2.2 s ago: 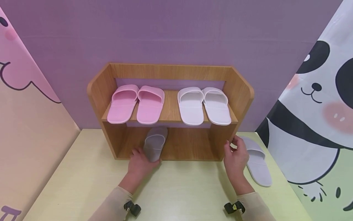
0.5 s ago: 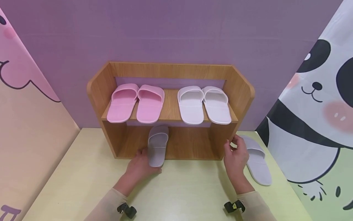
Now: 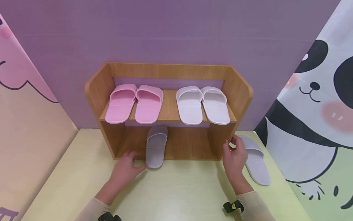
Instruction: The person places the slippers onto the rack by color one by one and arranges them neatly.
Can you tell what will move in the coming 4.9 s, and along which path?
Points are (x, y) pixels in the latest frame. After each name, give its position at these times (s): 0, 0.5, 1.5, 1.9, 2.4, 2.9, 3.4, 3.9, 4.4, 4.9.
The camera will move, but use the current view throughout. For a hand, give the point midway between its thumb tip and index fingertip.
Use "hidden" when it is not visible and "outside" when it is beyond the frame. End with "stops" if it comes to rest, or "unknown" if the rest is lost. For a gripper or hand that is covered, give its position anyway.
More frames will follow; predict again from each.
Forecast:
gray slipper: (255, 160) (255, 160) (255, 160) (255, 160) (255, 160) (255, 160) (253, 158) (252, 157) (250, 153) (252, 144)
left hand: (151, 158) (124, 151) (118, 138) stops
right hand: (233, 138) (233, 137) (233, 137) (233, 137) (241, 143) (256, 156) (259, 163) (260, 164) (259, 163) (258, 157)

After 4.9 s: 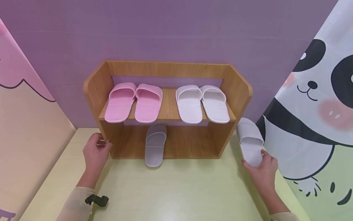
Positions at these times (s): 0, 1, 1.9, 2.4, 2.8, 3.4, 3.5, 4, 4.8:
gray slipper: (251, 142) (258, 137) (245, 141) (228, 143) (211, 148) (193, 153) (190, 154) (184, 154) (187, 145)
right hand: (256, 155) (258, 152) (248, 156) (236, 157) (225, 160) (211, 164) (209, 164) (203, 164) (203, 155)

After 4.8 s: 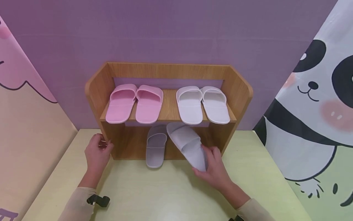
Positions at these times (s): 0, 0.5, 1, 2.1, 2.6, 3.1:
gray slipper: (188, 145) (190, 143) (188, 142) (180, 142) (178, 145) (177, 145)
right hand: (203, 155) (202, 151) (198, 150) (190, 151) (186, 157) (185, 157)

